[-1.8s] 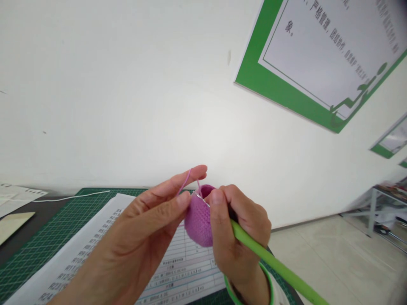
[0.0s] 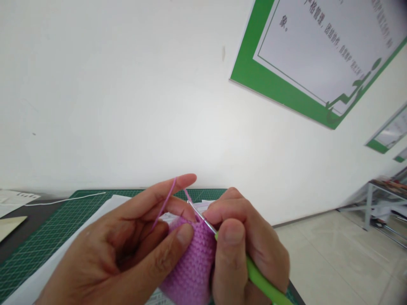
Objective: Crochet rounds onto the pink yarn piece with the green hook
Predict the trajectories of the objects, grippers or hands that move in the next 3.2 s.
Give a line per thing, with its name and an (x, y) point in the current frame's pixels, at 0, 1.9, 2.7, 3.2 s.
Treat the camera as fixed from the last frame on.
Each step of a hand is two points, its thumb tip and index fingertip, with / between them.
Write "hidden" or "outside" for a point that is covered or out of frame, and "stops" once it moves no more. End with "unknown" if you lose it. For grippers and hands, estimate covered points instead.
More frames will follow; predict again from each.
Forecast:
pink crocheted piece: (189, 263) (182, 213) (182, 266) (194, 267)
green crochet hook: (251, 271) (215, 270) (259, 283) hidden
pink yarn strand: (174, 183) (166, 189) (178, 184) (188, 187)
left hand: (182, 218)/(176, 169) (187, 245)/(174, 182) (186, 233)/(178, 186) (178, 216)/(185, 174)
right hand: (222, 229)/(204, 236) (200, 229)/(195, 235) (218, 240)/(228, 279) unknown

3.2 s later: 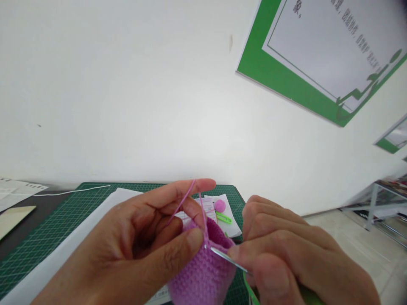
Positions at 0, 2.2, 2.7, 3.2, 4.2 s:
pink crocheted piece: (202, 267) (207, 272) (208, 270) (207, 273) (217, 281)
pink yarn strand: (193, 183) (203, 192) (195, 179) (183, 169) (192, 175)
left hand: (184, 213)/(189, 169) (213, 261)/(212, 191) (210, 259)/(200, 181) (218, 261)/(189, 167) (216, 260)/(194, 176)

